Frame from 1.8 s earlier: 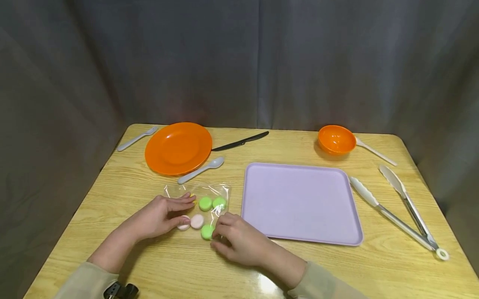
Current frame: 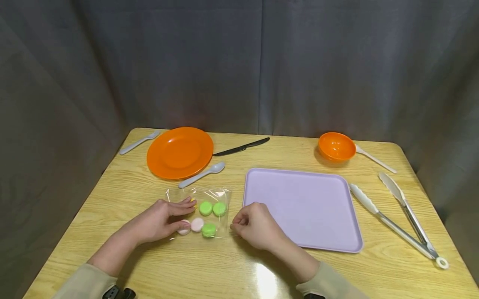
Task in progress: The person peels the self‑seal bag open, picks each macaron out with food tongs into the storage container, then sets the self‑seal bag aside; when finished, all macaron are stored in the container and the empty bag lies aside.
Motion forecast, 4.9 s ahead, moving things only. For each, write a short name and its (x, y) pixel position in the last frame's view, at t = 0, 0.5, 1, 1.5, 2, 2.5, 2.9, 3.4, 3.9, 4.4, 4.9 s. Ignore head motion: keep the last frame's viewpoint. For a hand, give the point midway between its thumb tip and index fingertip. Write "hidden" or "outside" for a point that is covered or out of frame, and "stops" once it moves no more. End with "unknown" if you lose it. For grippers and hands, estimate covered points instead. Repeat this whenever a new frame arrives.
right hand: (233, 223) (225, 217) (236, 217) (228, 206) (240, 205) (233, 194) (243, 197) (230, 213) unknown

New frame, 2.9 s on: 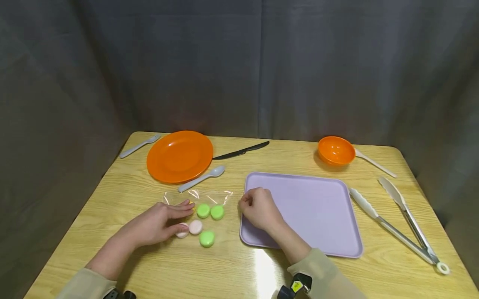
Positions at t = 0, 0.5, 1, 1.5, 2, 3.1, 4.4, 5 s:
right hand: (243, 201) (229, 217) unknown

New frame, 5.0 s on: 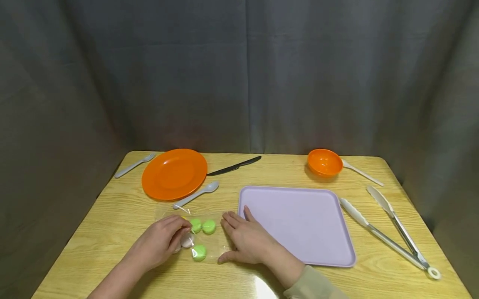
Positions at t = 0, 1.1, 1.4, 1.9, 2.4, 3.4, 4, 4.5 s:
white-tipped metal tongs: (389, 231) (389, 231) (389, 231) (389, 231) (387, 228) (387, 219) (329, 217) (286, 226)
right hand: (222, 233) (288, 211) (325, 209) (375, 213) (387, 222) (381, 226) (331, 223) (290, 229)

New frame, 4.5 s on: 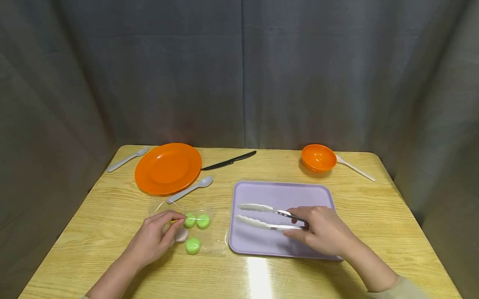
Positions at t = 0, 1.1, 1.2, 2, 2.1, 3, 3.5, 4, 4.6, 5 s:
white-tipped metal tongs: (279, 220) (239, 222) (240, 222) (281, 206) (288, 204) (270, 221) (238, 225) (225, 223) (227, 222) (251, 221)
green macaron: (203, 221) (203, 221) (203, 221) (245, 197) (252, 193) stops
green macaron: (190, 220) (190, 220) (190, 220) (190, 220) (190, 220) (190, 220) (190, 220) (190, 220) (193, 218) (215, 216)
right hand: (283, 223) (245, 220) (246, 220) (285, 209) (290, 208) (276, 223) (247, 223) (234, 225) (236, 223) (259, 220)

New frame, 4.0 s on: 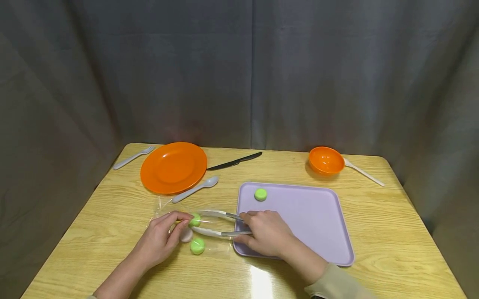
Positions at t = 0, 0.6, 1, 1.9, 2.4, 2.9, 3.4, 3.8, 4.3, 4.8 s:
white-tipped metal tongs: (231, 225) (233, 224) (257, 224) (318, 211) (316, 208) (278, 218) (252, 223) (240, 223) (233, 226) (236, 225)
green macaron: (195, 219) (198, 219) (220, 217) (285, 195) stops
right hand: (239, 227) (241, 225) (265, 223) (324, 220) (318, 217) (283, 219) (259, 220) (248, 218) (239, 220) (243, 219)

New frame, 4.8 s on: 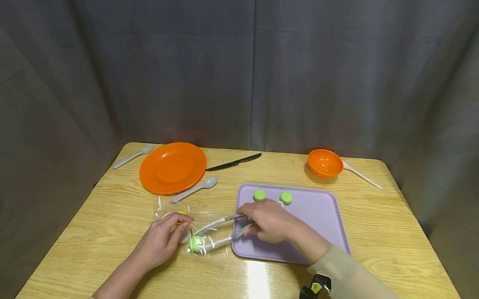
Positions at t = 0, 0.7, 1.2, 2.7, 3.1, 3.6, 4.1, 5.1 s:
white-tipped metal tongs: (234, 226) (277, 213) (324, 208) (313, 217) (284, 224) (254, 226) (232, 228) (238, 224)
green macaron: (196, 243) (235, 217) (284, 201) (312, 199) stops
pale pink macaron: (184, 237) (184, 237) (184, 237) (184, 237) (184, 237) (184, 237) (184, 237) (200, 226)
right hand: (241, 220) (281, 211) (328, 210) (318, 218) (290, 224) (261, 223) (240, 225) (247, 221)

